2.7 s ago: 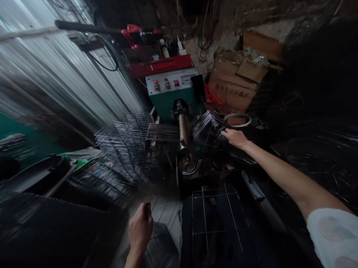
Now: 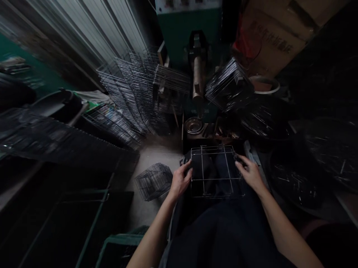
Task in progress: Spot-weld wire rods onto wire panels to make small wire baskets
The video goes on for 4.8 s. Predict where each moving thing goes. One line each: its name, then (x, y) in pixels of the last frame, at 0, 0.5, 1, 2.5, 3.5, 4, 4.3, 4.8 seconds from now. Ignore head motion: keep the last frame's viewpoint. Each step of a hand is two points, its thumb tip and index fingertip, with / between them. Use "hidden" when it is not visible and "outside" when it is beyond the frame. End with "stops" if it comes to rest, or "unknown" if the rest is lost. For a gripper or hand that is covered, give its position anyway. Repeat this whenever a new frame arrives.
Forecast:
wire mesh basket: (215, 173) (215, 171) (216, 172) (217, 171) hidden hidden hidden (217, 165)
rectangular wire frame: hidden hidden (191, 157) (218, 171) hidden hidden hidden hidden
rectangular wire frame: hidden hidden hidden hidden hidden hidden (290, 108) (229, 150)
left hand: (192, 169)/(192, 160) (196, 196)/(192, 159) unknown
right hand: (236, 162)/(234, 154) (241, 189)/(239, 162) (230, 170)/(238, 132) (237, 166)/(237, 154) (267, 126)/(269, 126) (282, 115)/(282, 116) (307, 116)/(303, 118) (285, 173)/(282, 177)

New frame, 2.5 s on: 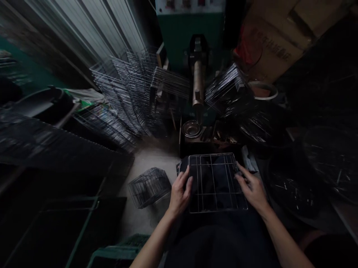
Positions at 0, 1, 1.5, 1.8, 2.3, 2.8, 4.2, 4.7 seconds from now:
wire mesh basket: (216, 182) hidden hidden hidden (218, 181) (216, 184) (215, 180) (226, 191)
rectangular wire frame: hidden hidden hidden (289, 117) (231, 164) (217, 185) (215, 181) hidden
right hand: (237, 178)/(237, 163) (266, 134)/(268, 133) (281, 123)/(281, 124) (307, 126)/(303, 129) (290, 190)/(286, 194) (241, 176)/(236, 167) (241, 204)/(237, 179) (249, 211)/(244, 190)

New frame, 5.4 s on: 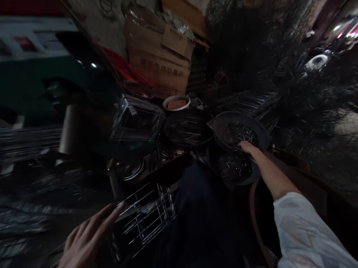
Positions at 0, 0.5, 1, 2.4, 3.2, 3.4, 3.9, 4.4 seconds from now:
wire mesh basket: (144, 217) (146, 211) (148, 206) (120, 221) (91, 217) (91, 215) (93, 211) (95, 210)
bunch of short wire rods: hidden (237, 145) (237, 145) (223, 139) (126, 199) (124, 199) (119, 200) (119, 202)
right hand: (234, 144)/(235, 143) (231, 147)/(237, 148) (232, 148)/(236, 148) (217, 144)/(220, 142) (124, 199)/(108, 201) (127, 199)/(105, 202) (121, 200)/(101, 204) (119, 201)/(100, 203)

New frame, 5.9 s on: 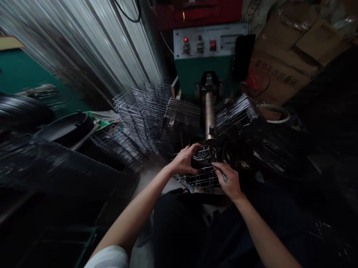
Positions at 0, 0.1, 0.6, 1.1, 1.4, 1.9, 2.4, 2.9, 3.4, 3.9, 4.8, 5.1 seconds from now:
wire mesh basket: (200, 171) (199, 170) (199, 164) (201, 160) (201, 159) (198, 156) (216, 174) (229, 168) (230, 165) (228, 165) (220, 158) (218, 155)
bunch of short wire rods: (220, 172) (219, 172) (220, 163) (220, 161) (220, 160) (234, 174) (230, 192) (219, 175) (218, 172) (218, 171) (219, 159) (218, 157)
left hand: (198, 172)/(202, 147) (197, 170)/(201, 146) (198, 167)/(200, 142) (197, 161)/(200, 138) (200, 159)/(201, 136) (184, 171)/(179, 150) (203, 191)/(195, 162) (218, 183)/(208, 156) (220, 180)/(209, 154) (218, 177)/(207, 153) (213, 164)/(203, 142) (212, 162)/(203, 140)
right hand: (216, 170)/(210, 166) (215, 167)/(209, 164) (215, 161)/(215, 159) (216, 159)/(215, 161) (216, 158)/(215, 160) (230, 177)/(235, 178) (217, 192)/(212, 190) (223, 182)/(211, 176) (222, 177)/(212, 174) (221, 173)/(211, 170) (217, 157)/(217, 159) (215, 156)/(215, 158)

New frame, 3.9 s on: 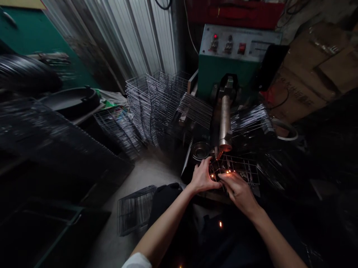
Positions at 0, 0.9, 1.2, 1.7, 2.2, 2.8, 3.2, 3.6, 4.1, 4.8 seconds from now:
wire mesh basket: (234, 173) (226, 163) (225, 160) (216, 162) (205, 163) (235, 180) (237, 176) (235, 174) (231, 166) (228, 160)
bunch of short wire rods: (224, 176) (226, 164) (225, 162) (240, 176) (240, 178) (223, 184) (224, 181) (222, 177) (223, 170) (226, 162)
left hand: (221, 183)/(213, 155) (217, 168)/(210, 144) (216, 166)/(211, 141) (199, 181)/(198, 155) (188, 178)/(184, 154) (219, 192)/(214, 160) (218, 188)/(214, 158) (218, 184)/(214, 156) (215, 174)/(212, 149) (215, 165)/(213, 141)
right hand: (226, 180)/(217, 175) (224, 162)/(224, 164) (222, 160)/(222, 163) (238, 175)/(238, 174) (236, 190)/(237, 189) (225, 191)/(216, 183) (227, 188)/(217, 181) (225, 182)/(216, 177) (222, 169)/(220, 170) (222, 160)/(222, 162)

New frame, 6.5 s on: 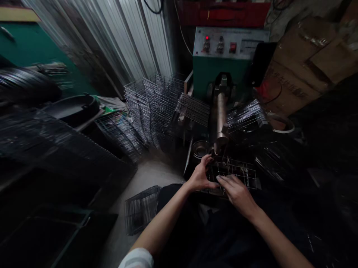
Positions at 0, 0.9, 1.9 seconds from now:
wire mesh basket: (230, 176) (232, 168) (226, 159)
bunch of short wire rods: (222, 179) (221, 171) (222, 159)
left hand: (219, 187)/(211, 156) (219, 178)/(209, 154) (216, 164)/(207, 144)
right hand: (227, 185)/(215, 177) (224, 175)/(215, 171) (221, 159)/(219, 158)

